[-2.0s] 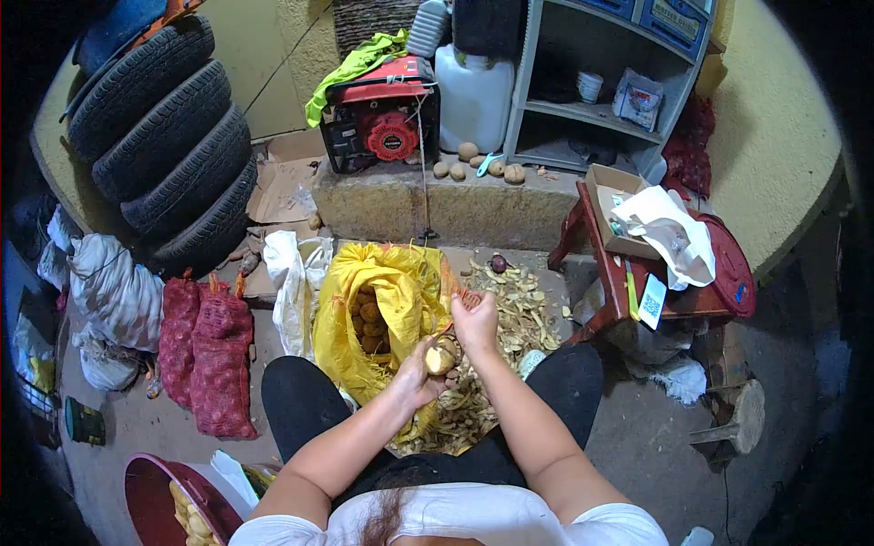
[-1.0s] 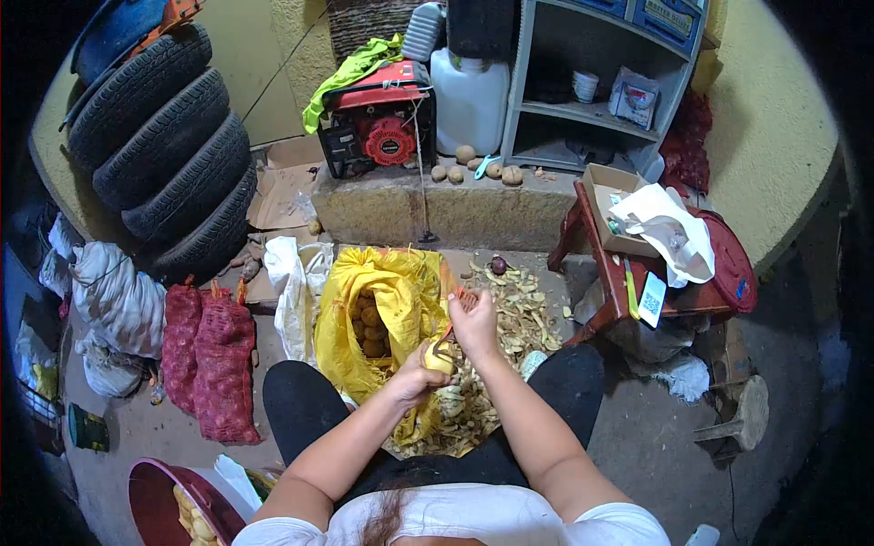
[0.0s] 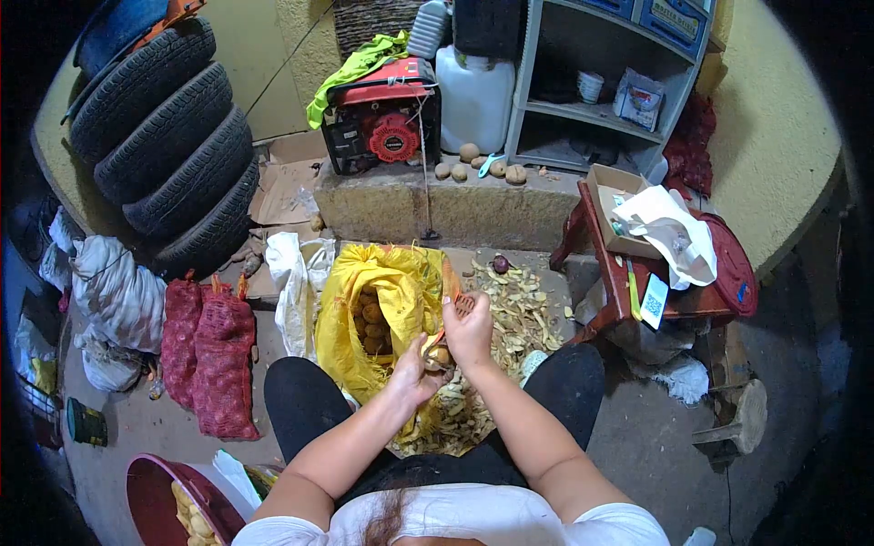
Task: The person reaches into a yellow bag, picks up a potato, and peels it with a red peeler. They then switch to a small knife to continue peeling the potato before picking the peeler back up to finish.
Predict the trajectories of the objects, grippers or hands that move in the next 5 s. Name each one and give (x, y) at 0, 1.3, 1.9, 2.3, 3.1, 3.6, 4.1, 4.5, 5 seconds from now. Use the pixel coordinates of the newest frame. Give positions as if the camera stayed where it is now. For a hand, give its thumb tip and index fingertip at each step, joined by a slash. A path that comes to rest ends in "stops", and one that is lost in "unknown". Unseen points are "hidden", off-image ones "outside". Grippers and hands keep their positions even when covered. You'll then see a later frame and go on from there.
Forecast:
red peeler: (436, 340) (478, 306) (477, 305) (435, 338) (444, 333) (446, 329) (441, 337) (460, 322) (462, 317)
right hand: (449, 300)/(467, 297) (485, 284)/(493, 290) (484, 285)/(489, 292) (449, 299)/(467, 294) (458, 299)/(472, 300) (461, 298)/(471, 303) (456, 295)/(471, 295) (473, 294)/(487, 298) (472, 285)/(483, 289)

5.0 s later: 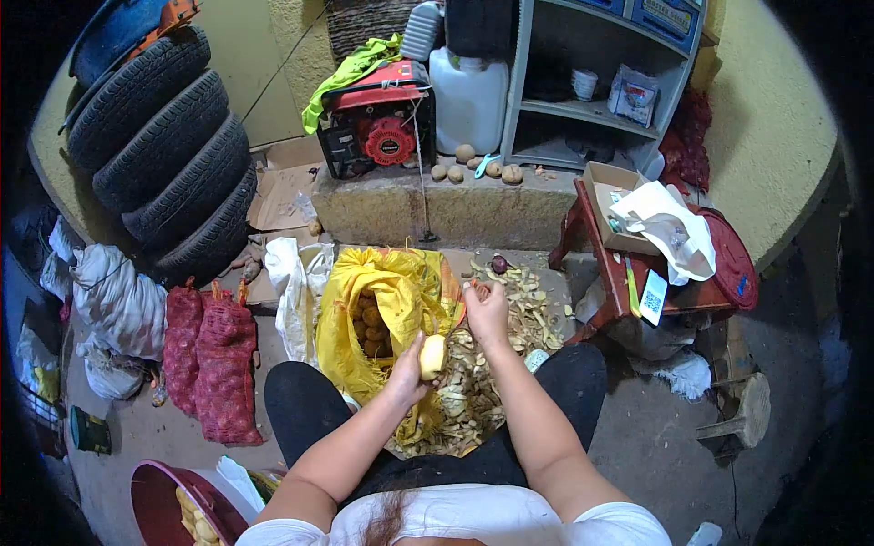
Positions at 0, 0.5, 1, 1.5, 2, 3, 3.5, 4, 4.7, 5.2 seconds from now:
red peeler: (459, 318) (434, 339) (448, 326) (460, 314) (462, 318) (430, 343) (489, 298) (454, 325) (470, 314) (500, 300)
left hand: (420, 333)/(435, 341) (420, 330)/(441, 343) (432, 336)/(450, 359) (415, 330)/(442, 343) (427, 337)/(446, 350) (420, 335)/(441, 347) (421, 334)/(440, 345) (426, 337)/(439, 334) (444, 377)/(438, 337) (444, 376)/(445, 341)
right hand: (468, 286)/(480, 289) (450, 296)/(466, 295) (460, 294)/(471, 299) (470, 287)/(477, 294) (474, 287)/(485, 291) (440, 303)/(457, 299) (501, 273)/(500, 284) (457, 300)/(454, 308) (473, 289)/(472, 296) (505, 272)/(506, 278)

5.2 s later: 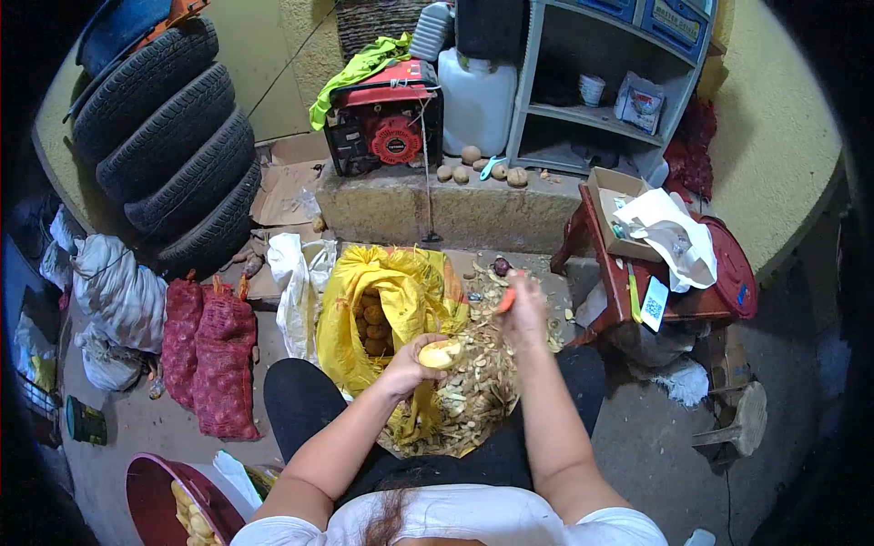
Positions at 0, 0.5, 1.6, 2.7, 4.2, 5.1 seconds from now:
red peeler: (505, 302) (555, 376) (498, 402) hidden hidden hidden
small knife with yellow-green handle: (634, 293) (634, 293) (634, 293) (628, 284) (448, 367) (459, 349)
left hand: (448, 376)/(449, 341) (443, 357)/(452, 334) (455, 368)/(458, 343) (439, 361)/(440, 335) (439, 378)/(441, 338) (432, 375)/(438, 340)
right hand: (511, 275)/(511, 281) (559, 329)/(577, 327) (542, 370)/(547, 363) (631, 302)/(635, 300) (455, 376)/(452, 343) (463, 359)/(454, 358)

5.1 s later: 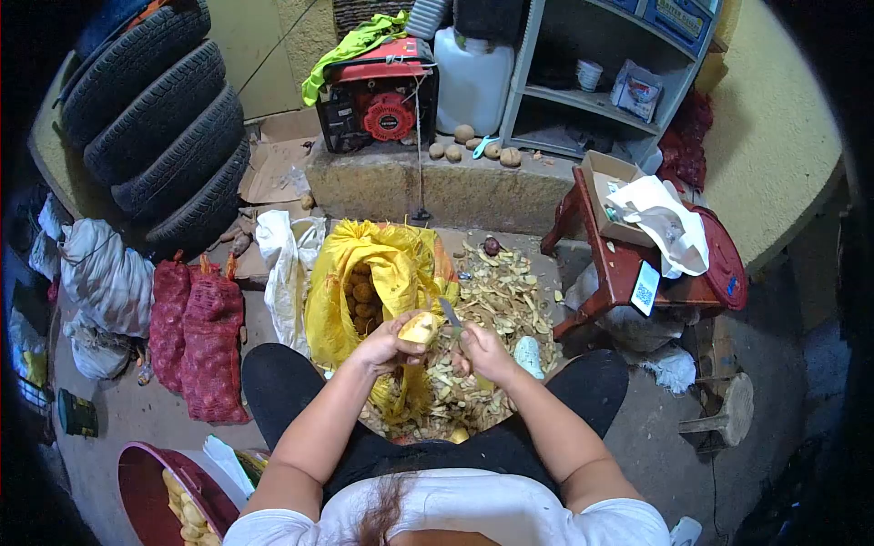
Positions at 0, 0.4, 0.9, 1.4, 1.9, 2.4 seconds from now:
small knife with yellow-green handle: (455, 325) (450, 328) (445, 332) (440, 339) (470, 310) (440, 335)
left hand: (426, 352)/(431, 316) (431, 357)/(438, 315) (431, 357)/(438, 320) (433, 358)/(440, 335) (423, 352)/(430, 323) (428, 341)/(427, 309)
right hand: (457, 336)/(447, 335) (457, 331)/(458, 334) (452, 337)/(457, 343) (449, 342)/(451, 347) (471, 320)/(475, 325) (450, 343)/(449, 316)

